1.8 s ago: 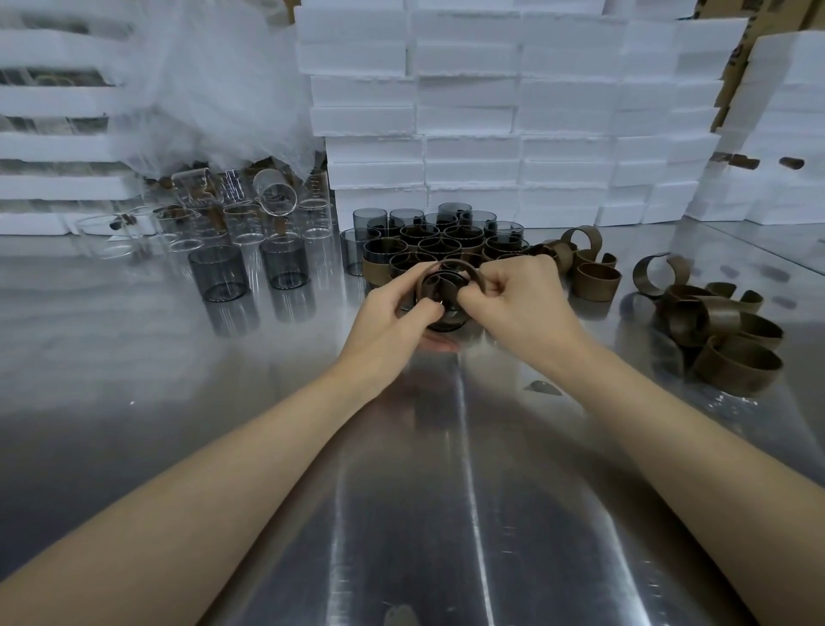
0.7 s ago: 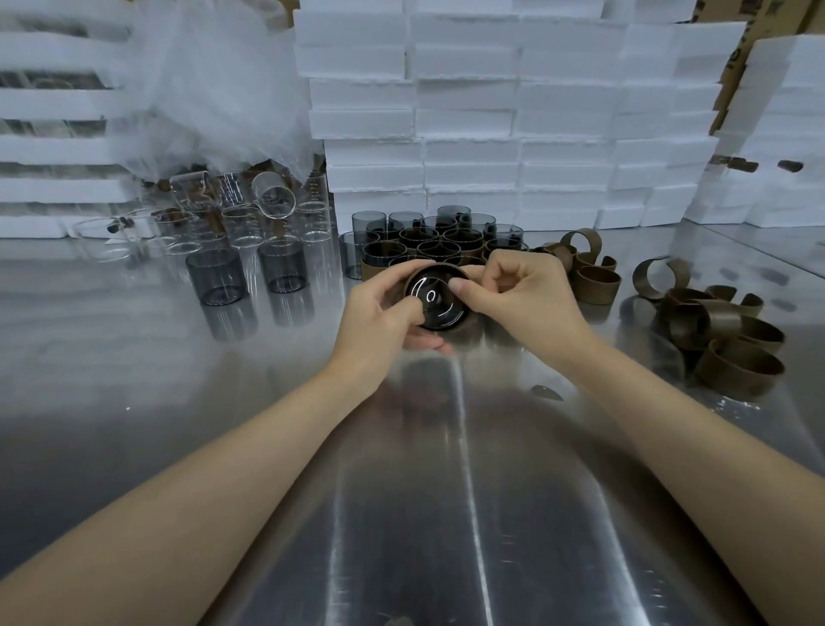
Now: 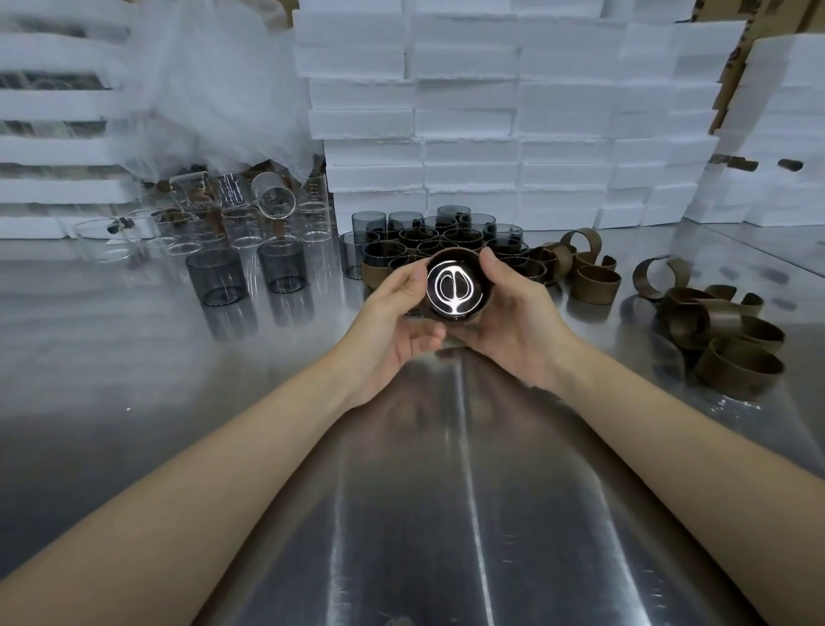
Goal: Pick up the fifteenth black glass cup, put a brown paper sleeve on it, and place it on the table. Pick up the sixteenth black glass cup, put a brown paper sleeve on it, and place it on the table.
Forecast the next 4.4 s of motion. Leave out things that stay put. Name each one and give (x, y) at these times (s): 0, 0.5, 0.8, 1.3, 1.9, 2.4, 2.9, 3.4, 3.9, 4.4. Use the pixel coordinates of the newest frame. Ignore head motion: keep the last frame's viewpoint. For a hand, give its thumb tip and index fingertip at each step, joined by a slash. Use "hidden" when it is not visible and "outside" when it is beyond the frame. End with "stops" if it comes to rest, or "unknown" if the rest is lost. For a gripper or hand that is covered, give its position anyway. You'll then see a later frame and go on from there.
black glass cup: (454, 287) (453, 293) (453, 288) (447, 282) (444, 278) (447, 284) (449, 335) (451, 309) (425, 276) (425, 276)
brown paper sleeve: (456, 253) (455, 269) (456, 264) (448, 265) (439, 272) (443, 277) (446, 332) (449, 319) (433, 295) hidden
black glass cup: (282, 265) (282, 265) (282, 265) (282, 265) (282, 265) (282, 265) (282, 265) (281, 264) (322, 267) (449, 292)
left hand: (429, 265)/(450, 264) (427, 262)/(445, 271) (421, 261)/(436, 269) (424, 265)/(439, 267) (446, 321)/(404, 269) (452, 325)/(412, 274) (316, 307)/(303, 270) (319, 278)/(295, 253) (332, 266)/(317, 276) (452, 310)/(431, 270)
right hand: (475, 251)/(434, 266) (478, 249)/(450, 246) (479, 248)/(455, 237) (472, 250)/(443, 262) (457, 324)/(467, 264) (448, 320)/(476, 267) (422, 339)/(443, 314) (449, 320)/(449, 282) (458, 318)/(443, 293) (431, 325)/(447, 262)

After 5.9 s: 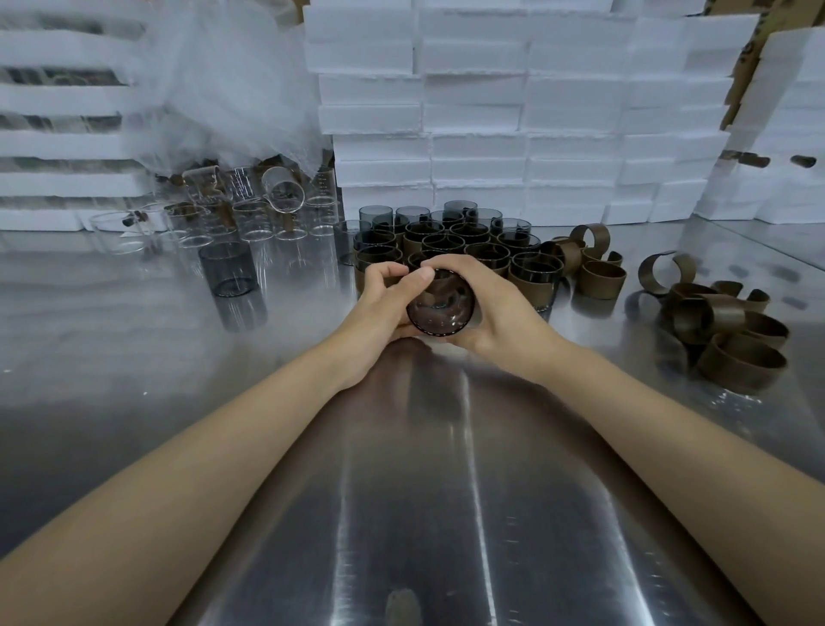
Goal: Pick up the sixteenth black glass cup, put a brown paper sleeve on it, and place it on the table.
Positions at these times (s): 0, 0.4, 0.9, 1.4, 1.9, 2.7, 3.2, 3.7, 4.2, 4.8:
black glass cup: (440, 302) (428, 317) (442, 297) (454, 289) (436, 296) (432, 303) (429, 297) (428, 299) (435, 286) (430, 297)
left hand: (430, 269)/(414, 272) (460, 305)/(422, 274) (462, 326)/(439, 278) (432, 298)/(455, 272) (470, 310)/(452, 241) (417, 255)/(446, 265) (474, 310)/(448, 276) (432, 263)/(441, 282) (431, 264)/(449, 256) (476, 301)/(476, 257)
right hand: (424, 327)/(425, 266) (427, 333)/(411, 272) (430, 343)/(426, 278) (438, 338)/(437, 273) (452, 266)/(411, 296) (448, 266)/(410, 320) (447, 269)/(399, 312) (442, 272)/(403, 310) (453, 259)/(416, 303) (427, 311)/(437, 258)

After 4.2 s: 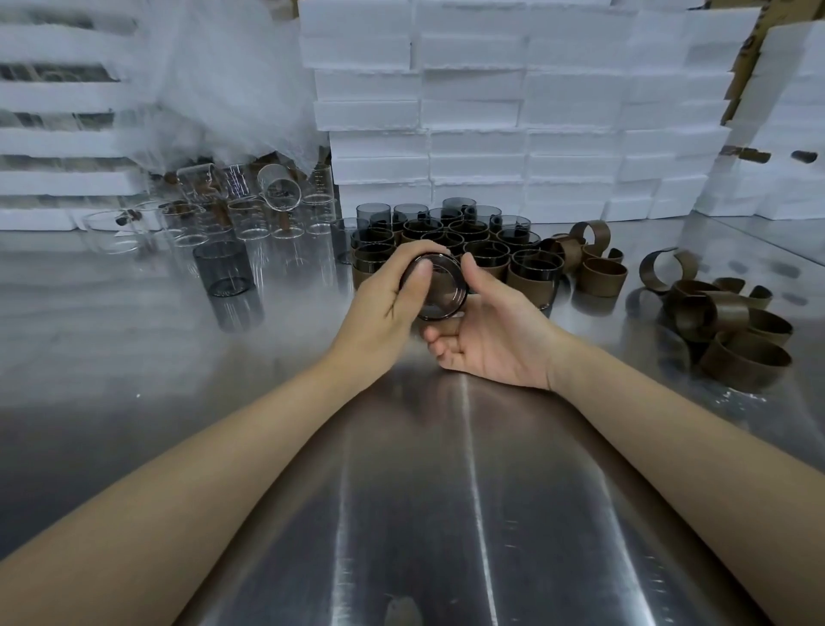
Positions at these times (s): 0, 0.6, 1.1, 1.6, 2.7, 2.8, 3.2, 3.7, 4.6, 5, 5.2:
black glass cup: (434, 285) (430, 296) (427, 305) (435, 296) (461, 300) (444, 279) (424, 277) (437, 297) (429, 274) (436, 286) (436, 288)
brown paper sleeve: (713, 315) (713, 315) (713, 315) (713, 315) (713, 315) (713, 315) (713, 315) (713, 315) (713, 315) (681, 280) (667, 265)
left hand: (430, 262)/(449, 254) (476, 300)/(476, 255) (392, 243)/(431, 259) (384, 260)/(445, 276) (478, 297)/(469, 282) (457, 272)/(452, 276) (375, 254)/(423, 265) (448, 290)/(427, 220) (447, 286)/(396, 228) (450, 283)/(431, 229) (449, 281)/(432, 236)
right hand: (453, 257)/(415, 302) (426, 311)/(435, 256) (417, 349)/(441, 299) (436, 344)/(429, 253) (487, 236)/(426, 260) (474, 240)/(417, 259) (413, 328)/(429, 259) (420, 332)/(432, 295) (514, 272)/(492, 272) (648, 308)/(672, 276) (624, 293)/(625, 290)

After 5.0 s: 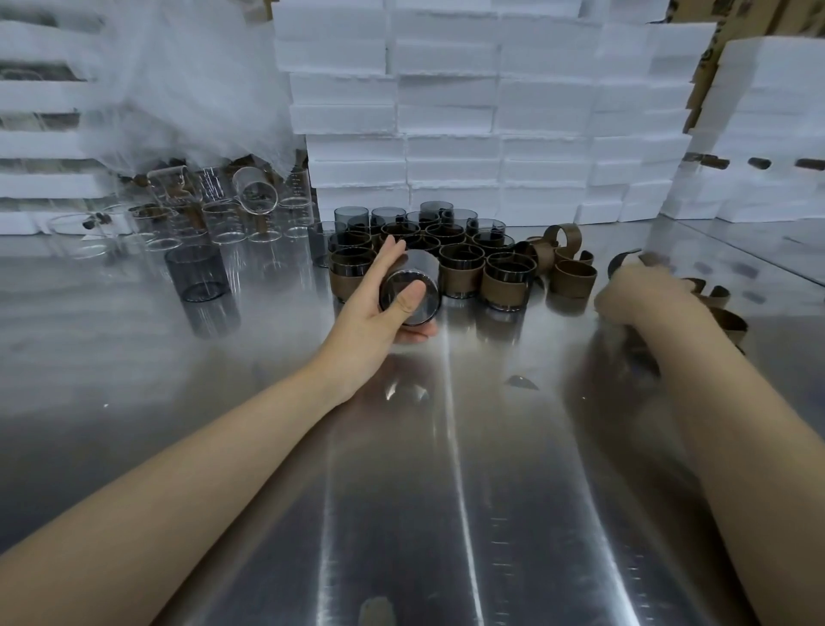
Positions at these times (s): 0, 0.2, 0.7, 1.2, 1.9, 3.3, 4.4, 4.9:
black glass cup: (411, 289) (411, 291) (411, 292) (421, 296) (427, 300) (415, 285) (418, 285) (430, 286)
brown paper sleeve: (642, 281) (630, 268) (491, 248) (441, 268) (435, 271) (413, 259) (414, 257) (431, 254)
left hand: (424, 287)/(406, 233) (424, 284)/(407, 240) (409, 283)/(410, 251) (409, 294)/(423, 259) (421, 293)/(430, 268) (419, 276)/(421, 267) (407, 291)/(419, 261) (406, 259)/(437, 285)
right hand: (616, 308)/(638, 277) (593, 294)/(594, 291) (507, 224)/(481, 213) (460, 243)/(455, 263) (443, 262)/(442, 278) (419, 276)/(405, 213) (438, 263)/(427, 246) (454, 253)/(418, 262)

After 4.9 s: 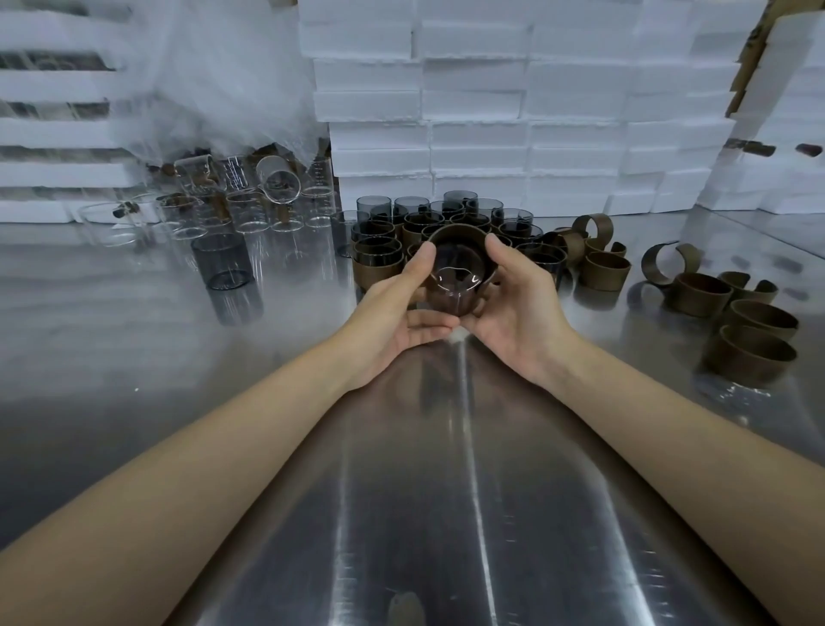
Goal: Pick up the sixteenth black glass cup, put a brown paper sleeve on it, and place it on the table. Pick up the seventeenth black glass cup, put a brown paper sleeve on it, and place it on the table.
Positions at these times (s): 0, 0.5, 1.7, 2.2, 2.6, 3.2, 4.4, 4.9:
black glass cup: (458, 276) (455, 275) (437, 263) (444, 299) (444, 293) (446, 248) stops
brown paper sleeve: (460, 243) (456, 257) (438, 262) (449, 303) (443, 304) (445, 280) hidden hidden
black glass cup: (223, 261) (223, 261) (223, 261) (223, 261) (244, 258) (373, 250) (459, 290) (446, 296)
left hand: (434, 247)/(464, 275) (430, 245)/(442, 278) (456, 305)/(427, 229) (303, 278)/(289, 229) (272, 278)/(237, 258) (406, 266)/(354, 216) (446, 303)/(459, 249) (427, 271)/(443, 270)
right hand: (483, 242)/(445, 251) (487, 239)/(458, 229) (468, 255)/(454, 225) (436, 301)/(465, 283) (452, 296)/(451, 272) (461, 305)/(441, 279) (447, 345)/(444, 265) (441, 343)/(437, 271)

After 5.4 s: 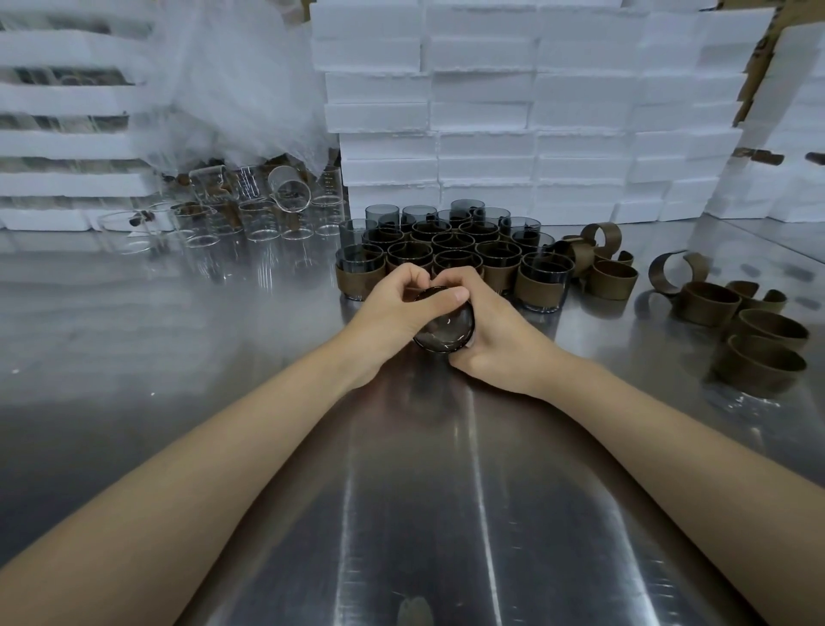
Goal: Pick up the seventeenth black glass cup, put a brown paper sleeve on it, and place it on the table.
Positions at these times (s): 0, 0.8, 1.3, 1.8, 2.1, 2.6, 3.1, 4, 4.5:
black glass cup: (443, 320) (469, 293) (450, 289) (454, 291) (444, 291) (440, 290) (439, 294) (462, 310) (445, 296)
left hand: (470, 293)/(432, 292) (448, 292)/(462, 261) (479, 321)/(460, 245) (465, 283)/(464, 248) (419, 248)/(457, 255) (483, 300)/(457, 265) (440, 253)/(452, 259) (469, 283)/(466, 236) (466, 265)/(482, 289)
right hand: (445, 346)/(429, 287) (470, 339)/(443, 285) (465, 261)/(419, 295) (465, 263)/(423, 302) (461, 267)/(431, 317) (460, 267)/(422, 318) (459, 264)/(430, 319) (426, 336)/(445, 302) (448, 343)/(464, 307)

